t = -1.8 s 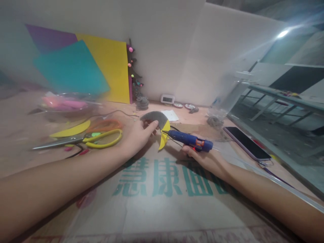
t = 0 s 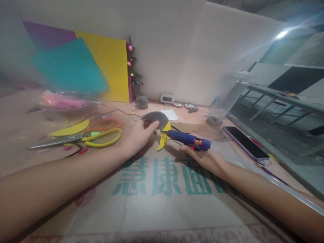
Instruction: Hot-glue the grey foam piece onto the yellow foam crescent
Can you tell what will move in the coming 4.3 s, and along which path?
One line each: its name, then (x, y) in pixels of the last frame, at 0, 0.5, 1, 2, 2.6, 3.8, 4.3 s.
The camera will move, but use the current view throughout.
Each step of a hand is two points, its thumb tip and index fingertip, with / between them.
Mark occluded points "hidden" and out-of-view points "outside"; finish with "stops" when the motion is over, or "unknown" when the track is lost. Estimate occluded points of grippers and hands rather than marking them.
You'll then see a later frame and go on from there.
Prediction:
right hand: (179, 145)/(186, 145) (179, 145)/(185, 147) (179, 144)/(185, 145) (179, 145)/(187, 147) (182, 144)/(188, 147) (184, 142)/(188, 143) (185, 141)/(189, 144)

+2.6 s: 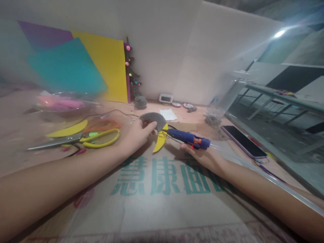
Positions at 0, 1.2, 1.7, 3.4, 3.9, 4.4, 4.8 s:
blue hot glue gun: (188, 138) (190, 136) (191, 135) (217, 112) (184, 103) (182, 110) (183, 109)
right hand: (180, 143)/(186, 146) (182, 141)/(187, 143) (183, 141)/(188, 143) (211, 115)/(203, 118) (178, 106)/(181, 108) (187, 115)/(189, 114) (169, 132)/(169, 124)

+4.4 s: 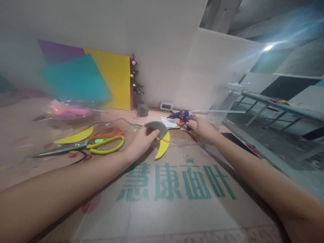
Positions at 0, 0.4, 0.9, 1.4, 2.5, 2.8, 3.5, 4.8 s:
yellow crescent partly wrapped in grey yarn: (164, 135) (164, 135) (165, 138) (168, 143) (171, 145) (171, 145) (169, 146) (165, 140)
left hand: (159, 130)/(161, 130) (159, 130)/(160, 131) (160, 132)/(160, 135) (164, 138)/(164, 138) (170, 151)/(164, 152) (172, 151)/(167, 152) unknown
right hand: (186, 123)/(189, 121) (171, 139)/(170, 132) (174, 141)/(174, 143) (176, 139)/(175, 141) (175, 138)/(177, 144) (176, 138)/(177, 144) (174, 141)/(176, 147) (172, 144)/(173, 149)

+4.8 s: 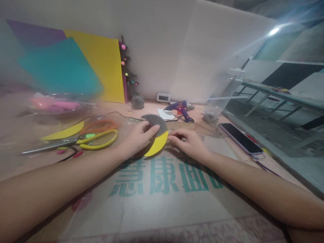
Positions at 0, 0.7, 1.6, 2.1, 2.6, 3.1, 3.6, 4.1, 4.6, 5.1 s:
left hand: (160, 126)/(152, 134) (161, 127)/(153, 135) (165, 133)/(157, 141) (162, 129)/(156, 136) (163, 130)/(155, 138) (162, 129)/(155, 136) stops
right hand: (169, 137)/(170, 141) (173, 131)/(173, 126) (164, 141)/(166, 142) (170, 134)/(168, 134) (169, 135)/(168, 138) (174, 131)/(170, 126) (184, 122)/(183, 120) (181, 134)/(176, 127) (183, 136)/(175, 129) (182, 137)/(176, 132)

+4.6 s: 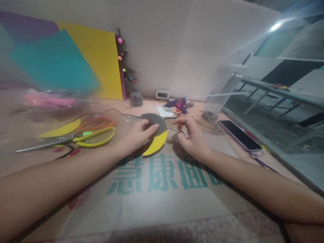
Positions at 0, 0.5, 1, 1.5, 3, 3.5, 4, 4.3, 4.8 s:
yellow crescent partly wrapped in grey yarn: (160, 132) (161, 132) (159, 128) (165, 135) (164, 134) (164, 133) (158, 124) stops
left hand: (159, 125)/(151, 133) (159, 126)/(151, 134) (157, 121)/(151, 130) (164, 130)/(160, 135) (164, 131)/(160, 137) (164, 130)/(156, 136) (154, 119)/(149, 130) (154, 120)/(148, 131) (156, 121)/(149, 132)
right hand: (182, 133)/(174, 126) (181, 134)/(175, 129) (165, 136)/(167, 143) (163, 137)/(166, 139) (167, 131)/(172, 140) (170, 126)/(174, 140) (168, 131)/(168, 135) (169, 133)/(170, 132) (169, 133)/(170, 131)

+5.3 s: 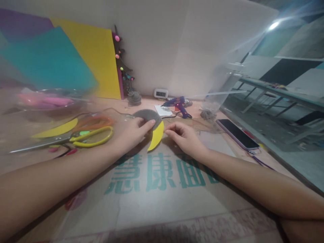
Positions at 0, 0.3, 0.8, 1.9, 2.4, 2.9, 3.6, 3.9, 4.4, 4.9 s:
yellow crescent partly wrapped in grey yarn: (158, 125) (158, 125) (158, 125) (162, 132) (157, 123) (158, 124) (158, 124) (160, 125) (162, 128) (163, 132)
left hand: (155, 120)/(148, 131) (155, 119)/(147, 131) (155, 120)/(147, 131) (162, 128)/(157, 135) (152, 118)/(146, 129) (153, 119)/(147, 131) (155, 119)/(148, 130) (157, 121)/(149, 131) (159, 123)/(150, 133) (162, 127)/(155, 137)
right hand: (166, 131)/(165, 133) (167, 132)/(164, 134) (168, 132)/(164, 132) (162, 134)/(166, 138) (167, 132)/(164, 134) (167, 131)/(170, 139) (172, 126)/(173, 127) (164, 133)/(166, 135) (178, 122)/(177, 123) (170, 126)/(169, 131)

